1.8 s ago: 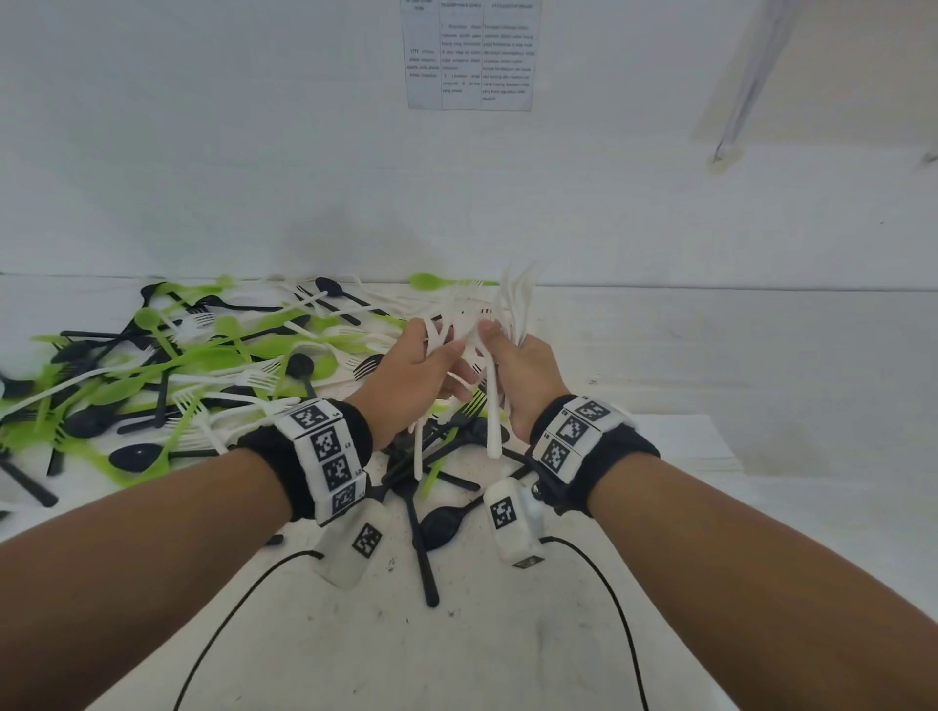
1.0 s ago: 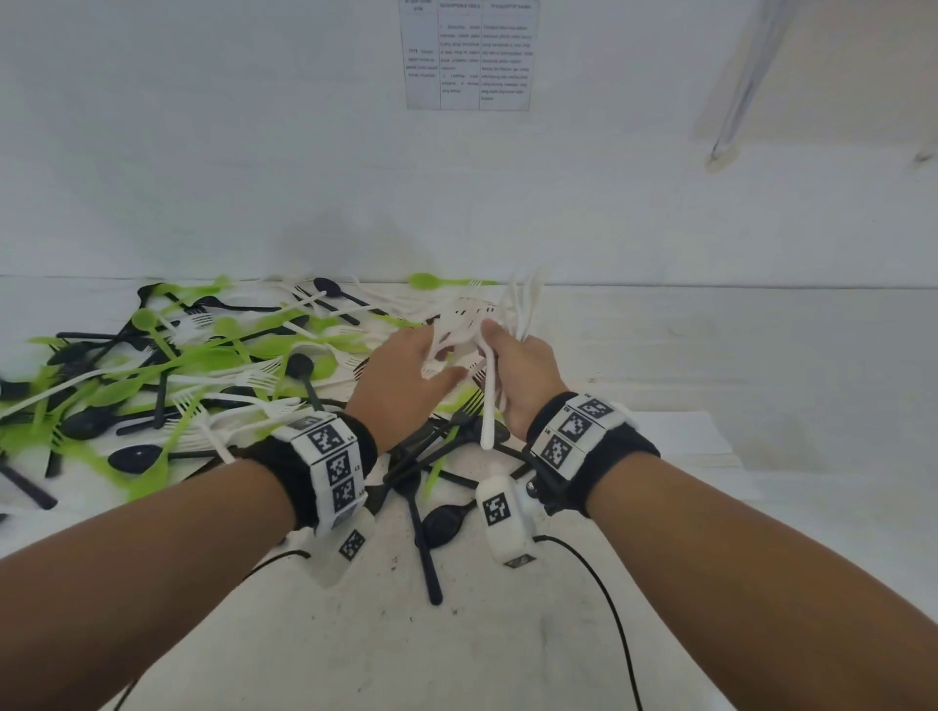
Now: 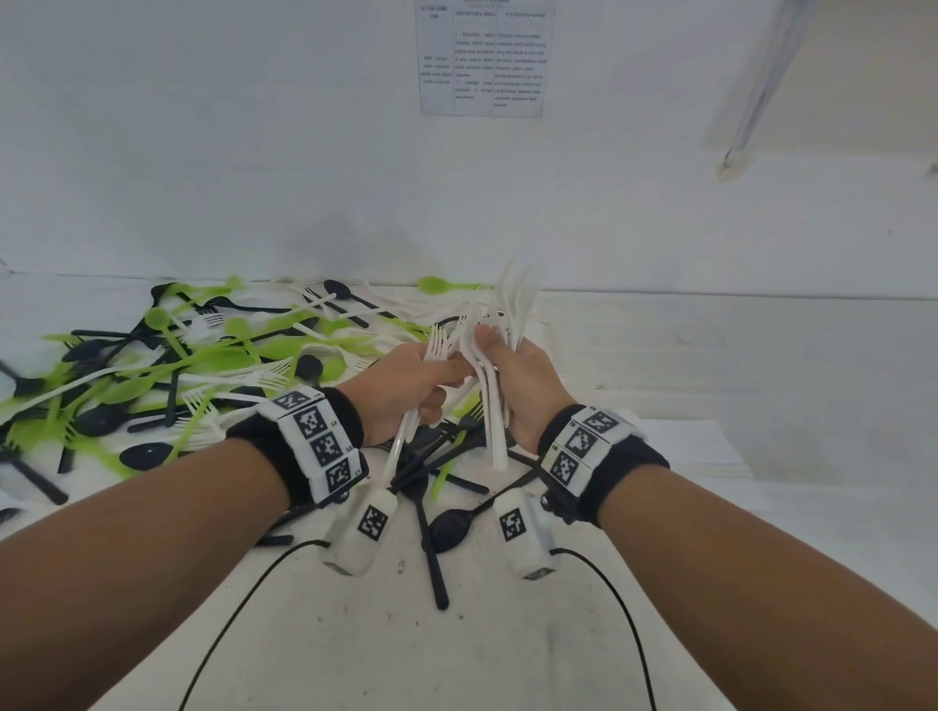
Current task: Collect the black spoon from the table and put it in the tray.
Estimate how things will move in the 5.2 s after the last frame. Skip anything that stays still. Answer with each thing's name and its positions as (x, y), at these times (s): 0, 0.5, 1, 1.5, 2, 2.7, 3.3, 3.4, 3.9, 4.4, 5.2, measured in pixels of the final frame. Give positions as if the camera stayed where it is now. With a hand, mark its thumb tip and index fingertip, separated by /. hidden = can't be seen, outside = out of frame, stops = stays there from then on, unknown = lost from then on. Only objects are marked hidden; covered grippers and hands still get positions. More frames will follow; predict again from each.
bunch of white plastic forks: (491, 359) (507, 362) (503, 360) (493, 362) (484, 362) (492, 364) (514, 339) (508, 338) (487, 340) (474, 356) (474, 363)
left hand: (474, 368)/(465, 373) (442, 355)/(449, 363) (457, 342)/(462, 363) (470, 348)/(472, 376) (468, 336)/(482, 339) (482, 346)/(499, 332) (443, 351)/(458, 328) (450, 358)/(462, 324) (450, 364)/(464, 325) (459, 364)/(470, 323) (470, 371)/(480, 338)
right hand: (476, 323)/(458, 344) (492, 333)/(487, 357) (492, 323)/(490, 346) (486, 326)/(475, 348) (482, 324)/(464, 339) (485, 317)/(466, 338) (507, 324)/(522, 328) (498, 324)/(519, 327) (483, 329)/(476, 357) (475, 336)/(515, 336) (471, 342)/(489, 357)

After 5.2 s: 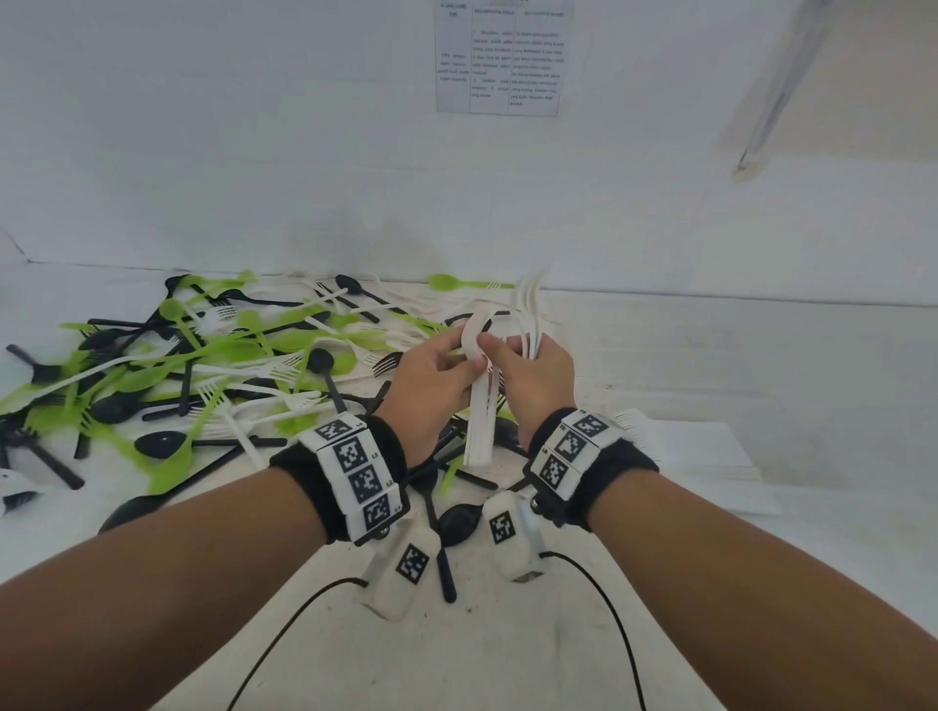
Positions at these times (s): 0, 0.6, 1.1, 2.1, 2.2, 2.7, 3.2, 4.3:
bunch of white plastic forks: (487, 359) (475, 358) (458, 353) (455, 357) (457, 357) (440, 366) (449, 364) (442, 379)
left hand: (482, 367)/(493, 335) (492, 375)/(491, 335) (465, 356)/(461, 340) (467, 352)/(460, 342) (465, 350)/(460, 339) (449, 349)/(443, 339) (448, 338)/(459, 330) (430, 401)/(417, 397)
right hand: (484, 338)/(502, 354) (472, 342)/(464, 364) (488, 350)/(474, 338) (483, 346)/(461, 327) (481, 345)/(460, 324) (485, 346)/(466, 327) (458, 338)/(450, 312) (462, 384)/(456, 356)

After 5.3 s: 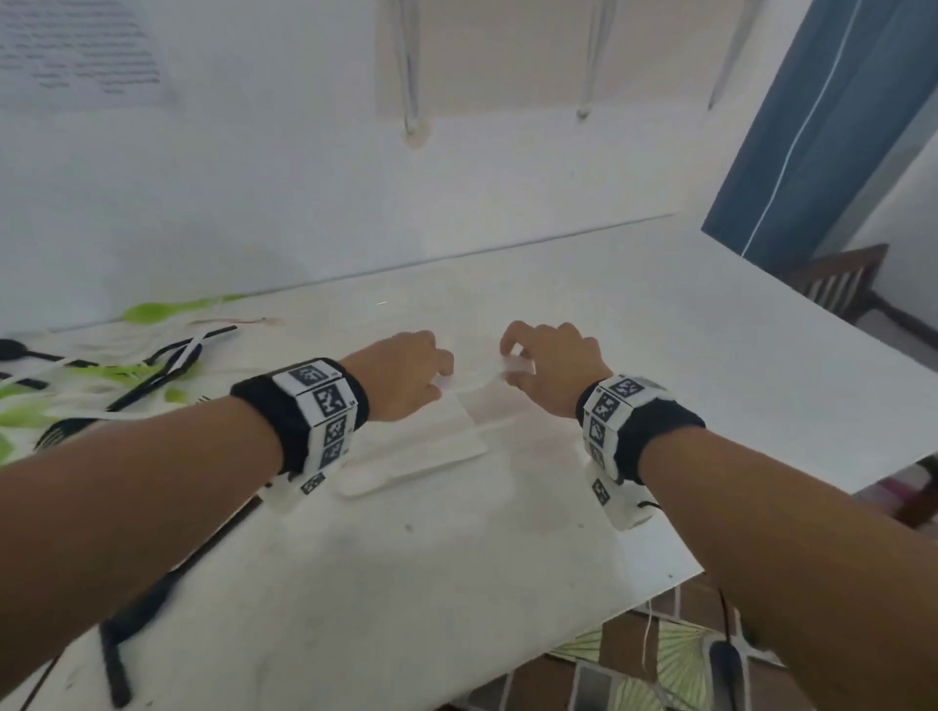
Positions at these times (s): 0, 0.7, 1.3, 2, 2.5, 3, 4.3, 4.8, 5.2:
bunch of white plastic forks: (472, 374) (483, 369) (406, 412) stops
left hand: (440, 388)/(447, 374) (446, 379)/(441, 386) (384, 332)/(359, 292) outside outside outside outside outside outside
right hand: (506, 370)/(507, 351) (525, 365)/(524, 360) (411, 302)/(423, 284) outside outside outside outside outside outside

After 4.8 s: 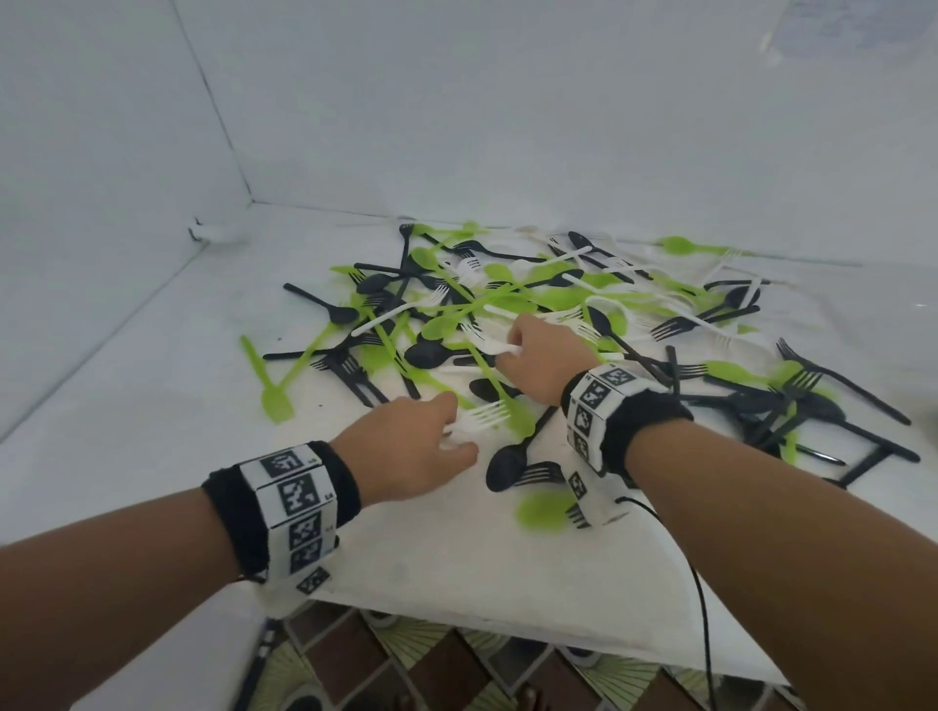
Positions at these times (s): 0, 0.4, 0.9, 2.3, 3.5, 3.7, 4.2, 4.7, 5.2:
handful of white plastic forks: (466, 422) (398, 390) (374, 385) (418, 300) (440, 304) (460, 288) (568, 335) (564, 333) (482, 291)
handful of white plastic forks: (491, 340) (475, 349) (468, 354) (521, 314) (532, 346) (539, 333) (692, 300) (642, 300) (544, 287)
left hand: (473, 439)/(441, 429) (393, 421)/(386, 406) (352, 435)/(368, 426) (400, 315)/(390, 312) (429, 321)/(410, 334) (450, 301)/(434, 318) (558, 342)/(552, 332) (544, 347)/(532, 338) (467, 301)/(461, 304)
right hand: (500, 351)/(515, 346) (490, 364)/(507, 372) (482, 372)/(501, 376) (537, 328)/(553, 295) (562, 362)/(562, 349) (551, 352)/(560, 351) (680, 316)/(682, 341) (646, 316)/(651, 335) (551, 308)/(554, 315)

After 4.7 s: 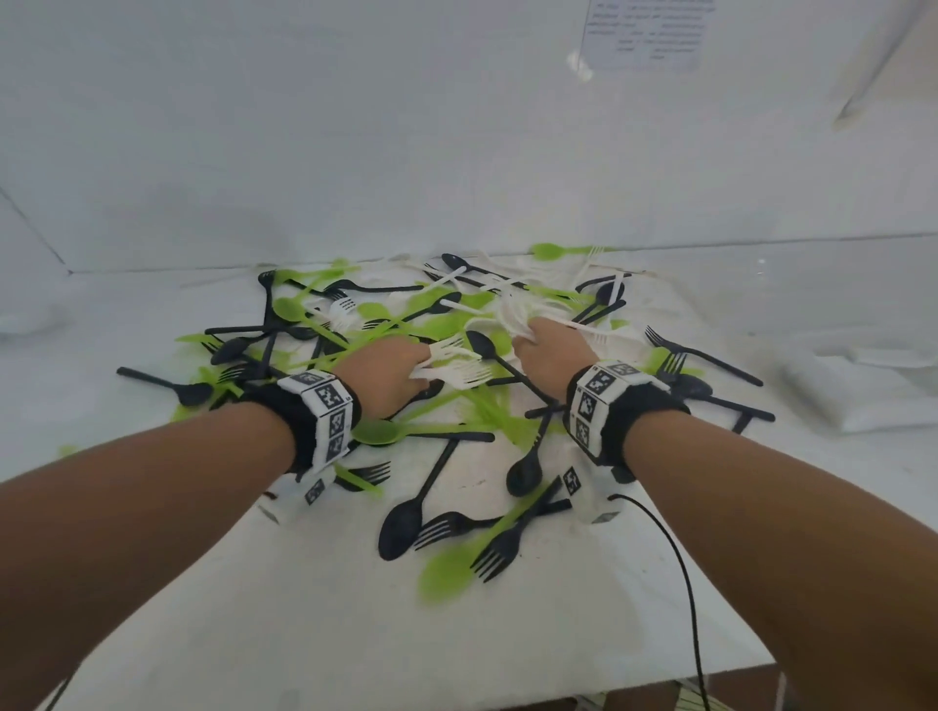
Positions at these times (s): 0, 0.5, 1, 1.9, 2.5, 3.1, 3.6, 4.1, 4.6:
handful of white plastic forks: (447, 365) (346, 342) (288, 379) (249, 381) (103, 417) (223, 352) (322, 337) (331, 308) (287, 316)
handful of white plastic forks: (514, 318) (417, 322) (358, 329) (325, 323) (278, 337) (338, 310) (366, 306) (372, 289) (349, 297)
left hand: (429, 384)/(416, 377) (330, 356)/(325, 360) (263, 393)/(270, 399) (238, 405)/(227, 398) (109, 435)/(100, 445) (198, 367)/(186, 376) (296, 348)/(281, 358) (313, 320)/(313, 313) (276, 333)/(242, 336)
right hand: (521, 333)/(529, 351) (428, 342)/(434, 347) (385, 341)/(394, 351) (339, 348)/(350, 324) (291, 360)/(301, 341) (351, 332)/(362, 337) (371, 324)/(381, 319) (381, 309)/(388, 315) (365, 316)/(377, 325)

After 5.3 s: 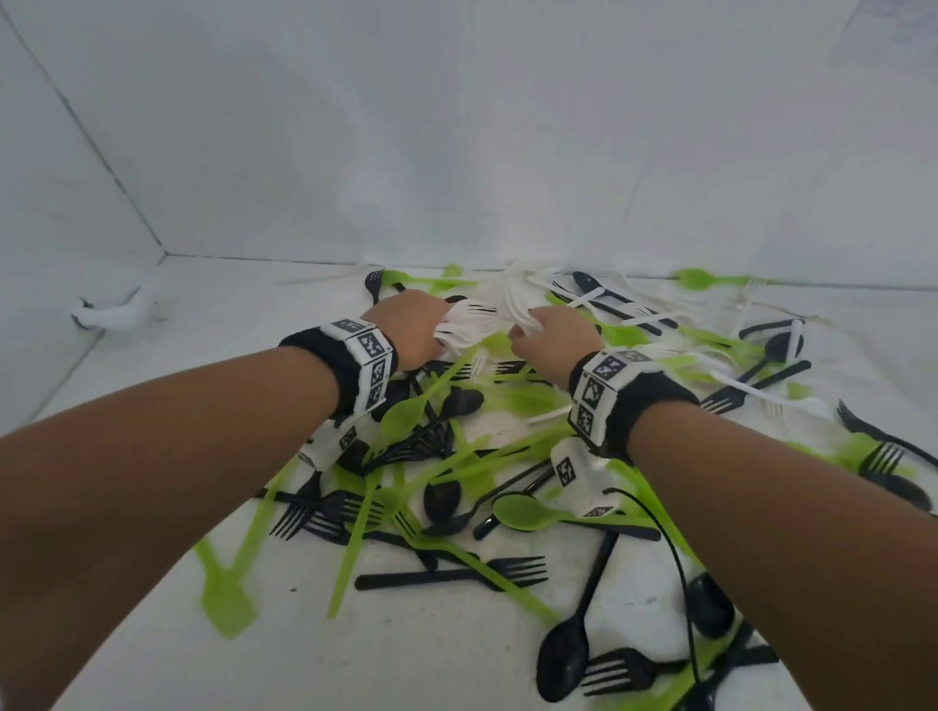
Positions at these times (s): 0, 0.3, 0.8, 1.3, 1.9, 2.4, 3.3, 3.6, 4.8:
handful of white plastic forks: (466, 325) (443, 337) (382, 329) (313, 289) (332, 291) (249, 302) (370, 354) (460, 337) (746, 396)
handful of white plastic forks: (519, 305) (493, 322) (452, 317) (433, 306) (414, 301) (357, 341) (520, 279) (616, 316) (819, 390)
left hand: (441, 339)/(439, 330) (426, 354)/(409, 341) (379, 355)/(343, 379) (307, 307)/(295, 306) (310, 298)/(304, 294) (249, 332)/(235, 332) (410, 346)/(426, 350) (497, 353)/(501, 363) (777, 409)/(761, 426)
right hand: (520, 337)/(523, 346) (505, 361)/(493, 332) (466, 342)/(461, 310) (442, 324)/(448, 340) (425, 322)/(437, 334) (369, 365)/(383, 366) (490, 284)/(484, 296) (567, 314)/(560, 324) (793, 377)/(756, 394)

